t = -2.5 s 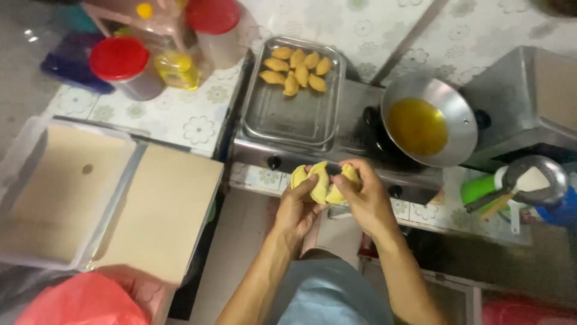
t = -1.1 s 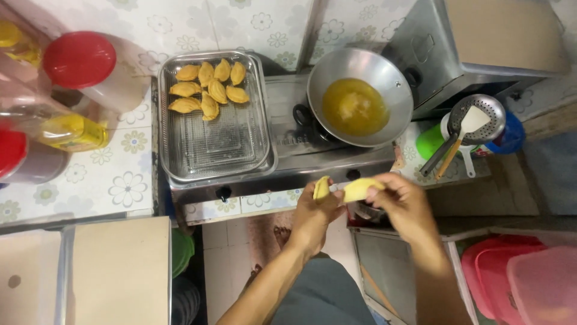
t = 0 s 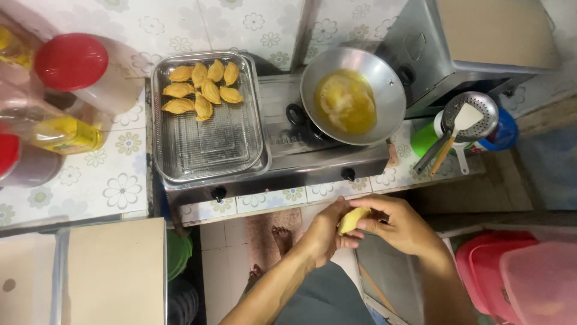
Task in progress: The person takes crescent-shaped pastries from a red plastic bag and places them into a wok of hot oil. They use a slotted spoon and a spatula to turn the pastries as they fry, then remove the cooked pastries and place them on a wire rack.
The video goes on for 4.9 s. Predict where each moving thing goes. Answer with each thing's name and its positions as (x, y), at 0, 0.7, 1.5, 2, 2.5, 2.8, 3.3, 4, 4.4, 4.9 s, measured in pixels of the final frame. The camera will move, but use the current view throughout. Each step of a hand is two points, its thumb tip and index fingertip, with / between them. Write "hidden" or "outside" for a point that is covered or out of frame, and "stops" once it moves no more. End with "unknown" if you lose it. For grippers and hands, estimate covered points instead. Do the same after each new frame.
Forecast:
crescent-shaped pastry: (353, 219) (359, 137) hidden hidden hidden hidden hidden hidden hidden hidden
left hand: (342, 196)/(366, 211) (334, 176)/(335, 166) (162, 324)/(165, 303) outside outside outside outside outside outside outside
right hand: (357, 222)/(348, 204) (363, 139)/(363, 136) (178, 286)/(170, 287) outside outside outside outside outside outside outside

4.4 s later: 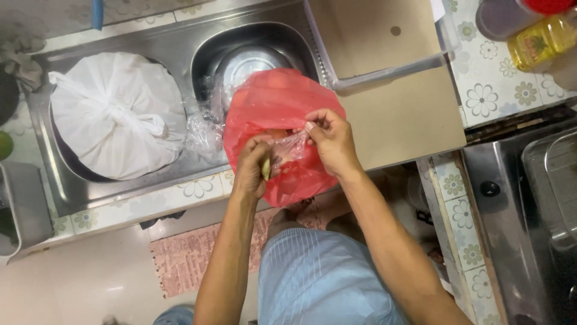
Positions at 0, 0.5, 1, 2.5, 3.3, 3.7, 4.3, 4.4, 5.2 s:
crescent-shaped pastry: (266, 168) (238, 158) (236, 154) (250, 155) (260, 149) (254, 144) (261, 155) (257, 158) (264, 158)
crescent-shaped pastry: hidden (273, 158) (276, 155) (282, 139) (278, 146) (271, 139) (283, 149) (279, 152) (286, 152)
clear plastic wrapper: (292, 146) (202, 82) stops
clear plastic wrapper: hidden hidden (276, 155) (284, 139) (291, 148) (279, 145) (291, 143) (289, 144) (294, 136)
left hand: (272, 141)/(270, 137) (259, 160)/(262, 151) (257, 162)/(261, 145) (257, 138)/(259, 138) (296, 163)/(276, 131) (281, 152)/(271, 124) (295, 163)/(283, 134) (292, 168)/(280, 138) (302, 167)/(292, 143)
right hand: (309, 125)/(307, 117) (276, 97)/(259, 71) (275, 165)/(275, 148) (306, 135)/(308, 141) (308, 134)/(315, 126) (279, 167)/(285, 132) (302, 121)/(304, 128) (302, 120)/(305, 128) (296, 126)/(294, 129)

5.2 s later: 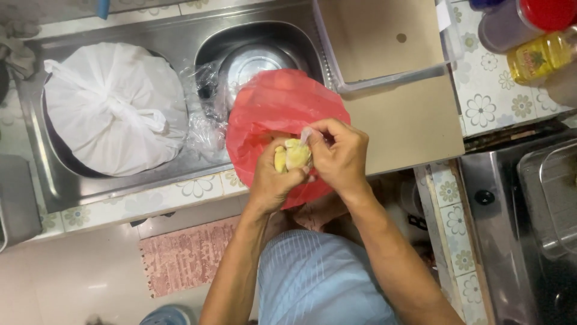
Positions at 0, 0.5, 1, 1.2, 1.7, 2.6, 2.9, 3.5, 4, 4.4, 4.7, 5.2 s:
crescent-shaped pastry: (279, 160) (277, 153) (276, 142) (243, 112) (337, 157) outside outside outside outside hidden hidden hidden
crescent-shaped pastry: (297, 154) (295, 147) (309, 142) (315, 133) (363, 148) outside outside hidden hidden hidden hidden hidden
clear plastic wrapper: (306, 138) (292, 126) (289, 122) (253, 97) hidden hidden hidden hidden hidden hidden hidden hidden
left hand: (312, 171)/(302, 145) (294, 151)/(299, 144) (293, 132)/(290, 118) (257, 105)/(249, 92) (331, 162)/(339, 126) outside outside outside outside outside outside (541, 304)/(523, 304)
right hand: (309, 129)/(307, 132) (332, 111)/(334, 111) (302, 143)/(303, 135) (309, 131)/(313, 129) (365, 153)/(359, 140) outside outside outside outside outside outside outside

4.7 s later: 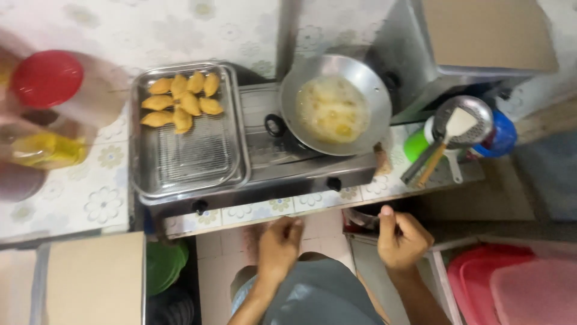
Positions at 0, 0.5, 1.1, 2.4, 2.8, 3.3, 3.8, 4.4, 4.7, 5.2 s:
metal slotted spoon: (461, 124) (461, 124) (465, 122) (322, 75) (300, 67) (295, 54) (302, 45) (290, 41) (290, 43) (292, 47)
white spatula with yellow handle: (448, 136) (448, 136) (454, 137) (350, 90) (366, 96) (380, 122) (360, 129) (338, 115) (343, 125) (345, 121)
left hand: (298, 222)/(302, 230) (273, 228)/(279, 236) (405, 245)/(403, 255) (320, 194)/(322, 182) (259, 173)/(262, 178) (265, 143)/(259, 162) (274, 135)/(279, 156) (261, 131)/(269, 147) (259, 133)/(268, 147) (260, 135)/(268, 145)
right hand: (388, 209)/(382, 220) (463, 191)/(462, 195) (415, 158)/(412, 164) (324, 179)/(313, 194) (387, 162)/(393, 169) (421, 137)/(426, 147) (402, 135)/(403, 138) (374, 133)/(376, 136) (382, 140)/(384, 142) (385, 148)/(383, 142)

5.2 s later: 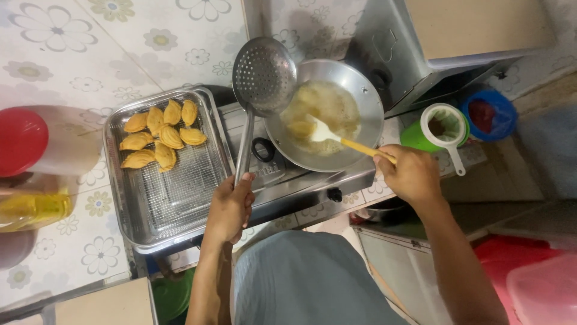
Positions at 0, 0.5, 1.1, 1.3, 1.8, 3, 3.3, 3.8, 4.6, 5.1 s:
metal slotted spoon: (264, 79) (270, 78) (281, 72) (272, 71) (271, 72) (271, 65) (280, 66) (275, 63) stops
white spatula with yellow handle: (334, 136) (338, 131) (363, 132) (347, 131) (333, 132) (352, 116) (375, 115) (339, 124) (342, 121) (356, 97)
left hand: (246, 175)/(257, 180) (250, 173)/(261, 183) (262, 163)/(265, 178) (254, 163)/(260, 179) (252, 169)/(260, 184) (256, 161)/(254, 179) (262, 157)/(260, 176) (257, 155)/(264, 176) stops
right hand: (380, 161)/(378, 154) (389, 164)/(392, 154) (397, 143)/(401, 145) (387, 145)/(389, 142) (377, 149)/(378, 146) (402, 142)/(403, 138) (410, 132)/(413, 133) (381, 141)/(381, 136) (389, 141)/(393, 138) (392, 125)/(396, 118)

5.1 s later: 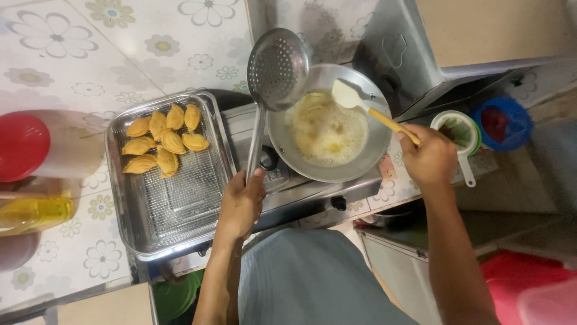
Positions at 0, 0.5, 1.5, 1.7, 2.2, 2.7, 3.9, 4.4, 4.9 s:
white spatula with yellow handle: (363, 106) (364, 128) (340, 119) (343, 115) (340, 117) (334, 129) (329, 137) (335, 127) (332, 125)
right hand: (401, 136)/(406, 128) (414, 150)/(418, 144) (387, 135)/(389, 131) (388, 130)/(391, 125) (384, 132)/(388, 125) (382, 141)/(386, 138) (364, 154)/(367, 152) (365, 149)/(368, 150) (370, 148)/(373, 142)

